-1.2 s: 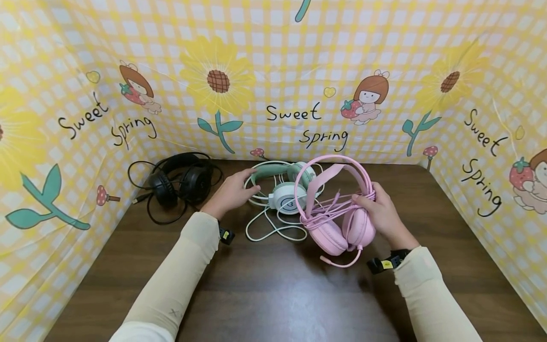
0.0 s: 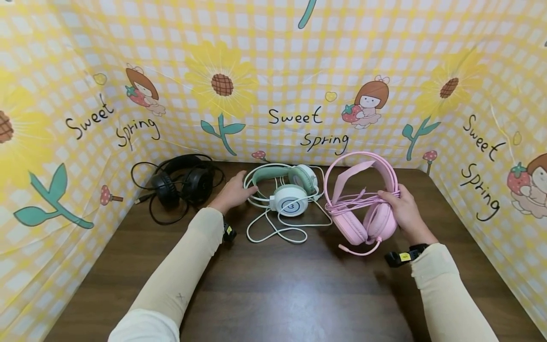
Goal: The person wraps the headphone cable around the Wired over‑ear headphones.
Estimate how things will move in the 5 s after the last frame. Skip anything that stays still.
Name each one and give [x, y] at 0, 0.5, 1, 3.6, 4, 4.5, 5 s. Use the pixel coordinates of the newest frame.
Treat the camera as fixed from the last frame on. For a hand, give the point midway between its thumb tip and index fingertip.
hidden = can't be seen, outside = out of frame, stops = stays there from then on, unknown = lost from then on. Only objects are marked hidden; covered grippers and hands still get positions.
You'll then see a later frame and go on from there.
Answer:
pink over-ear headphones: [362, 202] [372, 198] [384, 194] [394, 191] stops
left hand: [242, 177] [242, 177] [245, 177] [250, 171] [254, 159] stops
right hand: [370, 190] [381, 186] [392, 185] [397, 190] [398, 189] stops

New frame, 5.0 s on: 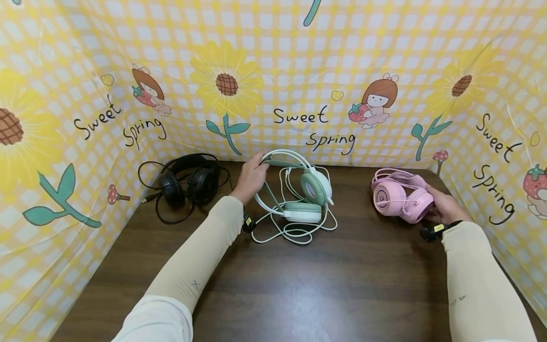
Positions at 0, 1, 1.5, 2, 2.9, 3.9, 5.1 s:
left hand: [261, 156] [256, 158] [252, 156] [246, 156] [244, 159] [266, 167] [251, 154]
right hand: [410, 190] [414, 178] [412, 162] [384, 166] [344, 180] [326, 183] [327, 186]

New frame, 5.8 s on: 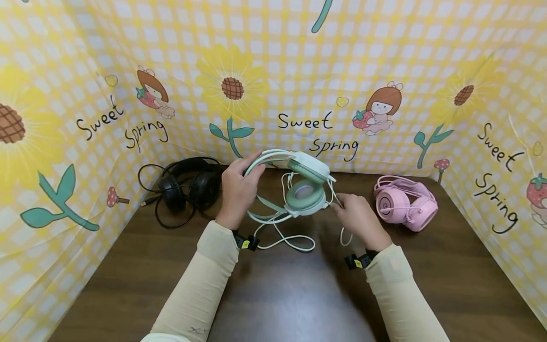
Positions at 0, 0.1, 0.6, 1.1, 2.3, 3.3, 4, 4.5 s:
mint green over-ear headphones: [291, 184] [288, 183] [298, 190] [304, 191] [306, 212] [303, 240] [299, 239] [304, 249]
left hand: [254, 157] [254, 157] [269, 167] [279, 169] [288, 179] [288, 201] [279, 199] [284, 204]
right hand: [321, 204] [321, 205] [316, 206] [316, 204] [312, 213] [321, 231] [325, 220] [324, 221]

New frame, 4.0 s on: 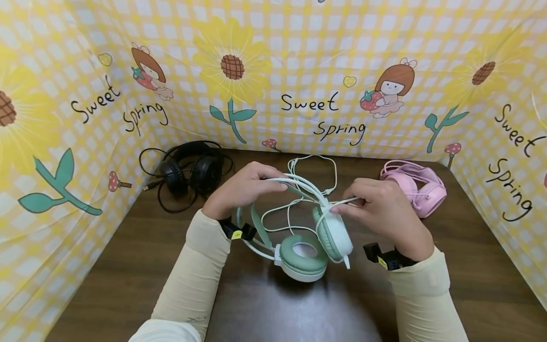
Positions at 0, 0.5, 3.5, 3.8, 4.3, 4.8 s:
mint green over-ear headphones: [301, 228] [305, 239] [314, 165] [310, 160] [302, 153] [297, 152]
left hand: [281, 187] [286, 193] [253, 141] [248, 142] [241, 137] [238, 135]
right hand: [328, 210] [327, 211] [306, 189] [305, 190] [306, 192] [305, 200]

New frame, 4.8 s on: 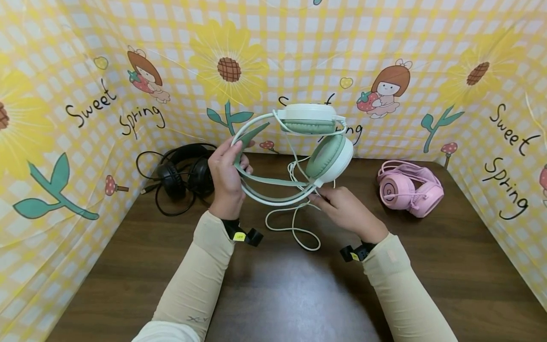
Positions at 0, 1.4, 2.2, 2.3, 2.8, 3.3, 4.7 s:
mint green over-ear headphones: [295, 154] [284, 155] [285, 166] [289, 168] [301, 192] [306, 205] [300, 244]
left hand: [235, 137] [229, 135] [249, 143] [254, 146] [278, 168] [285, 185] [271, 205]
right hand: [303, 201] [306, 205] [326, 202] [328, 203] [333, 211] [333, 208] [342, 198]

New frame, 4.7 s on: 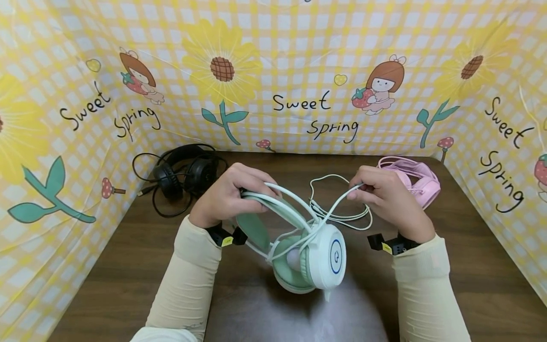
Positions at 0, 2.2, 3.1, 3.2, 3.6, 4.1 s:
mint green over-ear headphones: [295, 242] [304, 158] [276, 138] [270, 136] [267, 139] [265, 145]
left hand: [265, 205] [231, 141] [211, 133] stops

